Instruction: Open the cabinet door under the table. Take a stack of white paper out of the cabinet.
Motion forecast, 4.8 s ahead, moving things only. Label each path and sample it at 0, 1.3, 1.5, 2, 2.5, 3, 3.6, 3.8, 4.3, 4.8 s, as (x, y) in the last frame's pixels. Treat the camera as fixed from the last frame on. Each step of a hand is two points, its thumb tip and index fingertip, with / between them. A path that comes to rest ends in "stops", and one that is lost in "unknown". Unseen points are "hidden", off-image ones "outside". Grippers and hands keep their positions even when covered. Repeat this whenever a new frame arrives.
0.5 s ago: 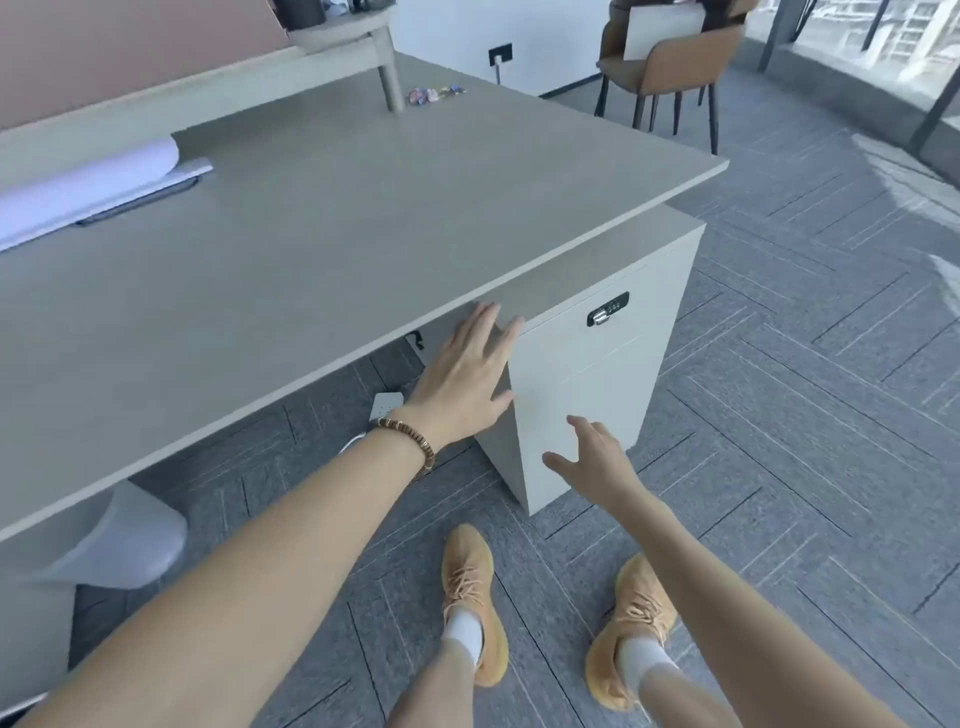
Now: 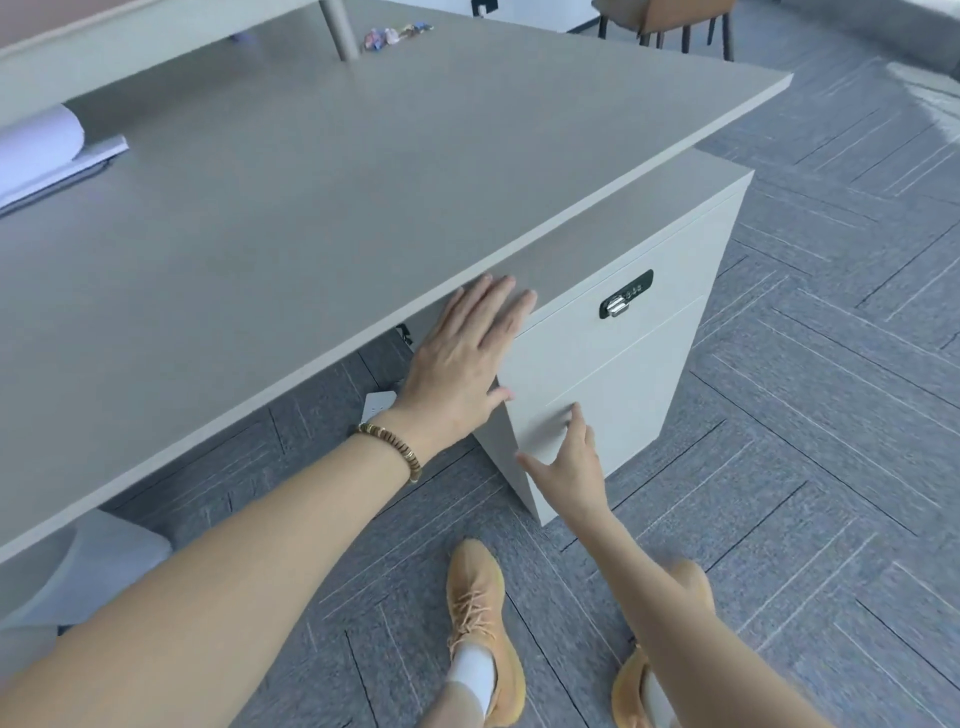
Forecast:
gray cabinet door: (612, 408) (672, 448) (726, 446) (768, 425) (770, 404) stops
stack of white paper: hidden (580, 445) (580, 445) (580, 445) (580, 445) (580, 445) (560, 422) (559, 422) (584, 437) (589, 450)
left hand: (509, 392)/(521, 291) (560, 424)/(500, 299) (604, 421)/(515, 297) (596, 412)/(515, 303) (609, 413)/(557, 340) (594, 485)/(556, 455) (573, 480)/(526, 467) (578, 481)/(532, 477) (600, 501)/(550, 494) (584, 507)/(574, 512)
right hand: (517, 453)/(578, 404) (735, 550)/(731, 447) (838, 542)/(848, 440) (802, 446)/(894, 379) (765, 425)/(806, 381) (637, 466)/(646, 446) (593, 449)/(609, 426) (594, 454)/(611, 431) (634, 486)/(641, 476) (636, 485)/(641, 481)

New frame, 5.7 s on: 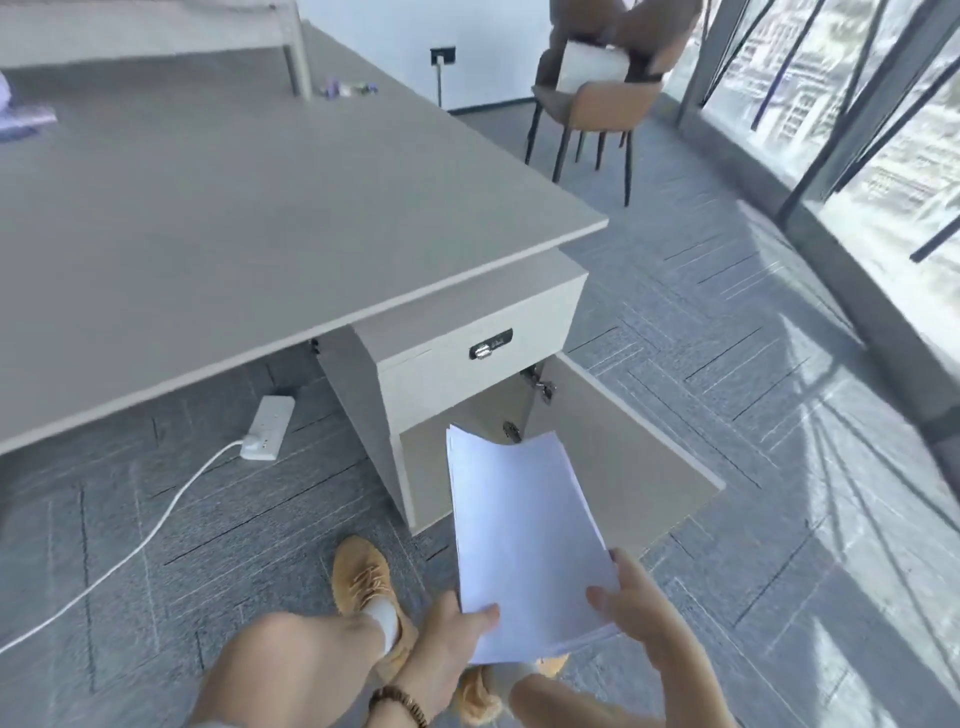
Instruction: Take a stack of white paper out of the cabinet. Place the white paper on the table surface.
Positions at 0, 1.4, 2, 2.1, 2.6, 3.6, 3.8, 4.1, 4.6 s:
stack of white paper: (526, 543) (60, 182) outside outside outside (101, 61) (188, 89) (284, 117) (316, 102)
left hand: (504, 615)/(495, 605) (90, 248)/(95, 221) outside outside outside (135, 150)/(108, 136) (201, 155)/(166, 144) (272, 147)/(246, 170) (312, 144)/(268, 148)
right hand: (599, 601)/(589, 570) (266, 225)/(275, 198) (171, 100)/(168, 59) (124, 44)/(134, 1) outside (223, 127)/(266, 128) (279, 135)/(312, 131) (336, 148)/(360, 150) (360, 128)/(390, 132)

